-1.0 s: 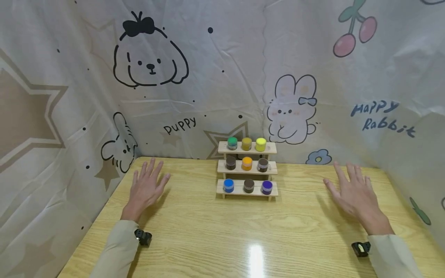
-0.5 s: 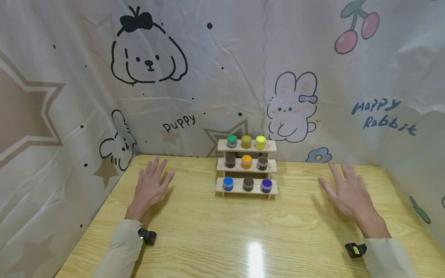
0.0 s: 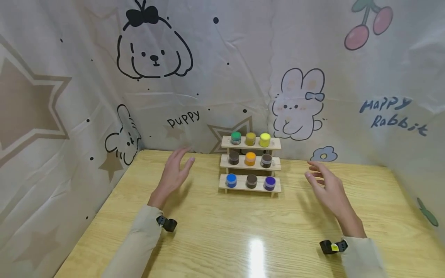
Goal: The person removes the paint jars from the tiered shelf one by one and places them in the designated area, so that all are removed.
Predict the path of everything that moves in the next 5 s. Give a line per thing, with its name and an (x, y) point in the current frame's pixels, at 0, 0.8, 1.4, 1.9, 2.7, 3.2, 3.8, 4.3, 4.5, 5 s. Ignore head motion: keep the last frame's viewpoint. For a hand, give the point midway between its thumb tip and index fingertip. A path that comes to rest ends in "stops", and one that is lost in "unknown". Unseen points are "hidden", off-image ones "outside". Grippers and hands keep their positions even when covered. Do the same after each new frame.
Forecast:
green paint jar: (236, 137) (236, 137) (236, 137) (228, 136) (207, 154) (209, 161) stops
left hand: (193, 152) (226, 133) (236, 135) (228, 134) (208, 152) (210, 160) (210, 158) (216, 145) (225, 141) (242, 136)
right hand: (304, 167) (281, 178) (277, 183) stops

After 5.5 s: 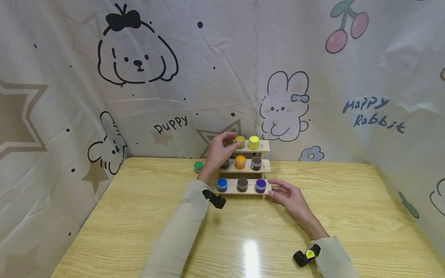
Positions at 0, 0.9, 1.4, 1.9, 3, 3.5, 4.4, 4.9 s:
ochre paint jar: (240, 142) (236, 141) (227, 143) (214, 148) (183, 159) (182, 165) stops
left hand: (238, 139) (236, 139) (227, 141) (214, 147) (184, 157) (183, 163) (183, 165) (185, 159)

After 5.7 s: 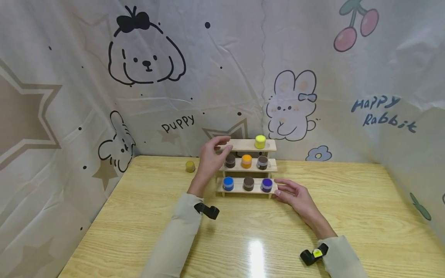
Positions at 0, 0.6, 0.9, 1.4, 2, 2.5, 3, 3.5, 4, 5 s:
bright yellow paint jar: (260, 141) (260, 141) (261, 141) (260, 141) (252, 139) (230, 140) (201, 147) (175, 155) (171, 164) (176, 165)
left hand: (230, 142) (254, 139) (259, 138) (260, 138) (252, 136) (231, 137) (201, 145) (176, 153) (171, 161) (175, 163)

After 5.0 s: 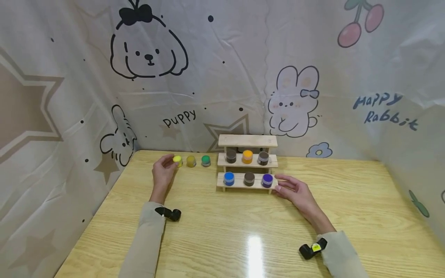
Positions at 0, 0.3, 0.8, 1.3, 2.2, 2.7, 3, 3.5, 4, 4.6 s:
dark brown paint jar: (231, 156) (231, 156) (231, 156) (231, 156) (231, 156) (231, 155) (228, 155) (215, 157) (207, 163) (205, 169)
left hand: (176, 158) (175, 154) (189, 147) (210, 152) (230, 153) (230, 153) (227, 154) (216, 155) (208, 160) (205, 167)

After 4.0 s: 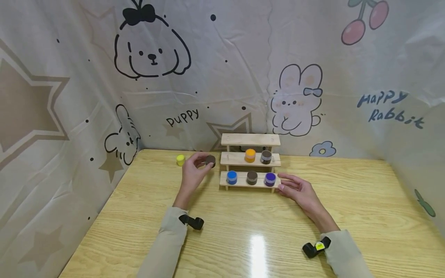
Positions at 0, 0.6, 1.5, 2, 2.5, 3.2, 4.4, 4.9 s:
dark brown paint jar: (210, 161) (208, 168) stops
left hand: (211, 159) (208, 166) (207, 167) (209, 158) (219, 156) (238, 153) (248, 154) (242, 154)

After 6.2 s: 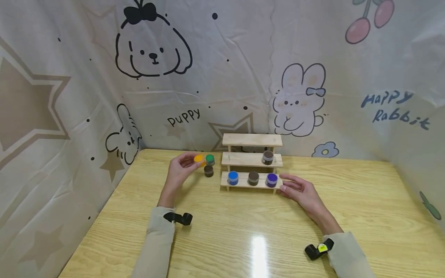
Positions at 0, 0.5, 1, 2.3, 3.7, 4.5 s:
orange paint jar: (200, 160) (194, 168) (194, 171) hidden (194, 171) (194, 171)
left hand: (200, 159) (194, 166) (194, 169) (217, 159) (262, 155) (265, 156)

